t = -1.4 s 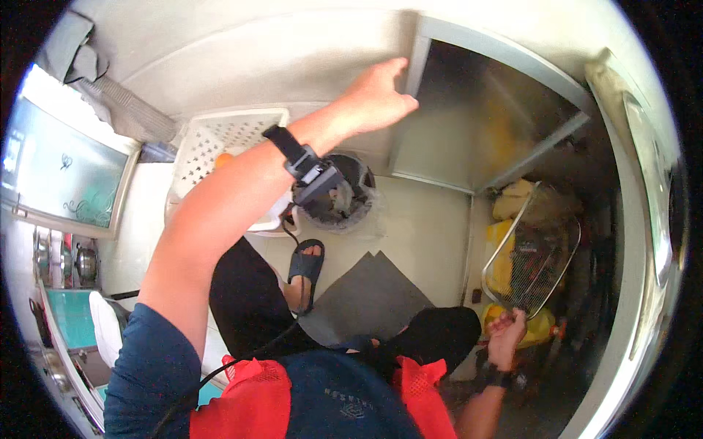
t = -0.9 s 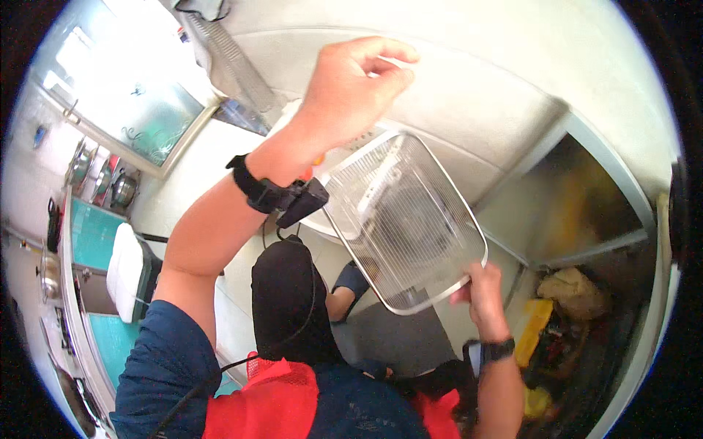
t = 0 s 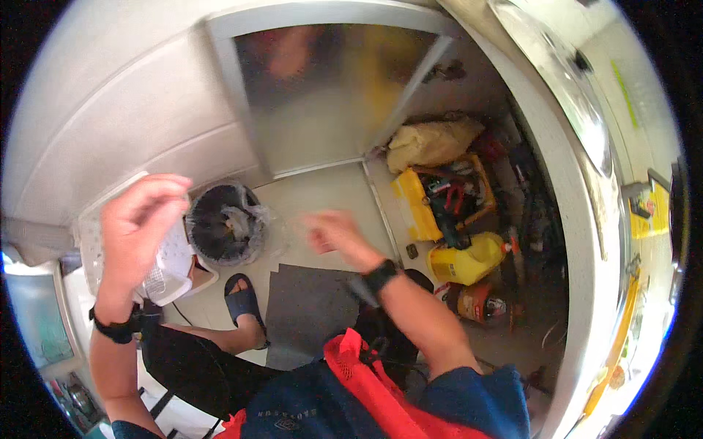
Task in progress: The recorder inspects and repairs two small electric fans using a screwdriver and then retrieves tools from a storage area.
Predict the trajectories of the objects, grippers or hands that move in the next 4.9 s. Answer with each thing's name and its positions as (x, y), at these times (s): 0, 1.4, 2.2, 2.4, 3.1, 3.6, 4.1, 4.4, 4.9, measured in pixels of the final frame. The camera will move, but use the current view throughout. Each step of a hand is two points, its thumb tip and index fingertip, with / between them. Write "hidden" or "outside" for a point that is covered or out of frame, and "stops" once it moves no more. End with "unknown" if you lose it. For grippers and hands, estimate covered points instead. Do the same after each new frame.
yellow plastic toolbox: (445, 198) (448, 195) (420, 206) (419, 210) stops
wooden-handled hammer: (442, 172) (442, 172) (442, 172) (442, 172) (403, 188) (461, 166) (450, 180) (455, 188) (284, 260)
left hand: (169, 203)/(175, 190) (296, 243)/(297, 244) (296, 235)/(296, 235) (312, 241)/(311, 235) (341, 268)/(341, 266) (308, 270)/(310, 268) (302, 274)/(305, 270) (307, 268)/(308, 263) (291, 247)/(292, 244)
right hand: (310, 219)/(314, 230) (418, 208)/(423, 206) (377, 227)/(382, 223) (374, 228)/(378, 225) (402, 197)/(396, 182) (454, 166)/(456, 161) (445, 183)/(445, 180) (449, 191)/(448, 181) (346, 267)/(345, 251)

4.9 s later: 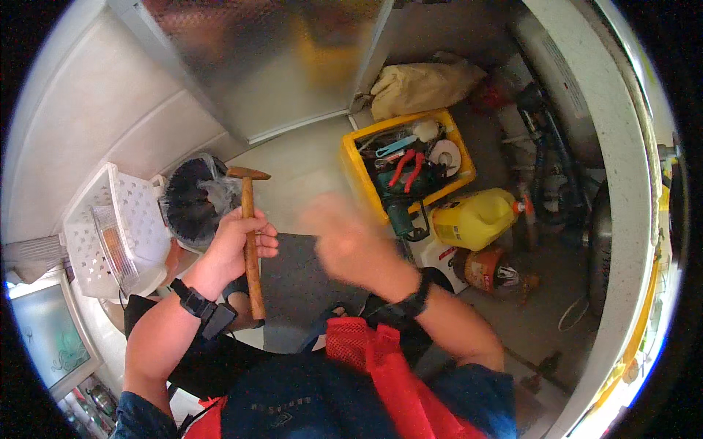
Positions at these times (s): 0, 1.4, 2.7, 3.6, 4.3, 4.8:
wooden-handled hammer: (250, 236) (244, 247) (292, 278) (274, 276) (283, 284) (285, 292)
green corded electric drill: (398, 203) (423, 131) (332, 282) (293, 292) (302, 304) (298, 313)
red-handled pliers: (406, 168) (406, 168) (406, 168) (406, 168) (406, 168) (383, 142)
left hand: (260, 220)/(262, 215) (260, 240)/(263, 235) (308, 287)/(302, 288) (285, 282)/(299, 257) (300, 290)/(310, 273) (299, 298)/(307, 280)
right hand: (321, 238)/(319, 219) (443, 126)/(439, 110) (285, 321)/(286, 302) (309, 290)/(301, 275) (392, 178)/(388, 160) (406, 156)/(397, 133)

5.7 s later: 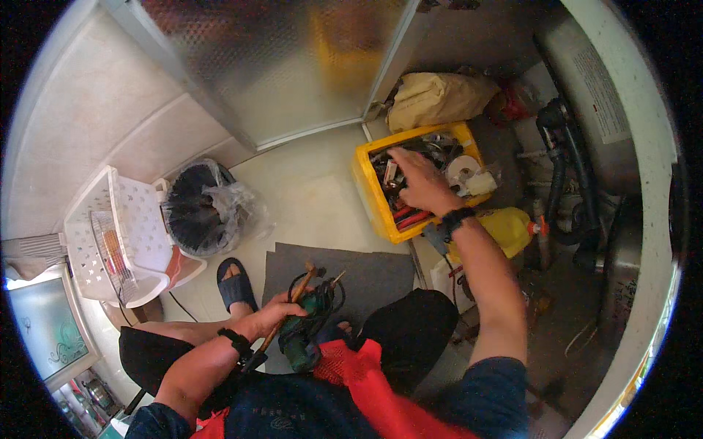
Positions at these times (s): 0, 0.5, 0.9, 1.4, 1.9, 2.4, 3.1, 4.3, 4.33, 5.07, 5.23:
wooden-handled hammer: (287, 307) (287, 307) (288, 307) (283, 312) (277, 306) (277, 301) (287, 278) (285, 289) (283, 290) (291, 294) (291, 294)
green corded electric drill: (304, 326) (306, 329) (305, 328) (306, 332) (304, 332) (301, 325) (296, 303) (295, 296) stops
small shiny metal tool: (391, 171) (403, 188) (398, 191) (389, 182) (405, 216) (400, 200) stops
left hand: (305, 312)/(313, 293) (306, 315)/(315, 297) (305, 315)/(314, 296) (307, 316)/(314, 297) (305, 316)/(314, 296) (303, 311)/(310, 298) (298, 295)/(298, 275) (291, 296)/(281, 282) (289, 296)/(279, 281) (283, 289)/(276, 279) (282, 279)/(276, 269)
right hand: (407, 181)/(393, 152) (416, 197)/(398, 171) (403, 183)/(399, 158) (402, 186)/(396, 176) (418, 217)/(407, 195) (431, 205)/(432, 198) (456, 205)/(459, 186) (419, 166)/(417, 158) (421, 165)/(420, 157) (453, 165)/(466, 161) (429, 179)/(439, 181)

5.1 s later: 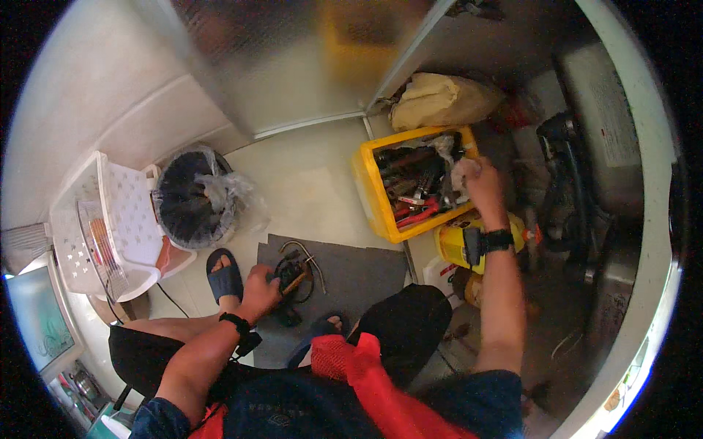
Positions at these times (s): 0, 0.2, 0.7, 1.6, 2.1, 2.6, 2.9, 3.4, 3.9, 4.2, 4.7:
red-handled pliers: (417, 214) (417, 214) (417, 214) (417, 214) (436, 175) (436, 153) (431, 154) stops
white tape roll: (465, 173) (465, 173) (465, 173) (465, 173) (465, 173) (465, 173) (454, 174) (457, 183) (451, 129) (440, 131) (392, 142)
brush with light blue handle: (484, 191) (484, 191) (484, 191) (484, 191) (484, 191) (484, 191) (449, 193) (448, 198) (430, 146) (422, 142) (380, 161)
left hand: (276, 282)/(269, 272) (275, 272)/(269, 262) (277, 275)/(272, 266) (288, 279)/(287, 272) (286, 280)/(284, 275) (288, 282)/(287, 278) (282, 280)/(281, 276) (288, 278)/(286, 274) (288, 280)/(288, 276) (288, 276)/(287, 273) (300, 277)/(298, 271)
right hand: (454, 167)/(467, 164) (431, 180)/(439, 181) (437, 141)/(435, 142) (452, 201)/(440, 189) (460, 154)/(449, 144) (472, 144)/(467, 132) (472, 182)/(457, 155) (463, 202)/(467, 170) (464, 142)/(465, 116) (453, 139)/(462, 114) (406, 152)/(405, 127)

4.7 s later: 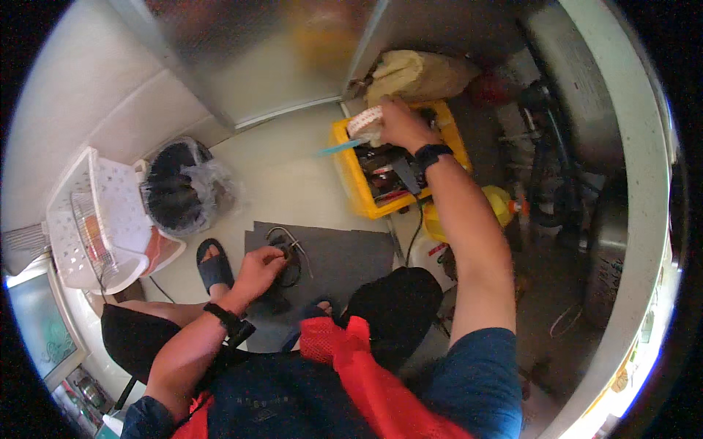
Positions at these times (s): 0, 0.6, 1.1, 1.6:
brush with light blue handle: (356, 142) (367, 156) stops
left hand: (282, 260)/(281, 255) (303, 236)/(305, 220) (257, 276)/(257, 265) (259, 270)/(260, 259)
right hand: (381, 131)/(380, 107) (415, 181)/(416, 167) (426, 190)/(427, 181) (419, 183)/(424, 179)

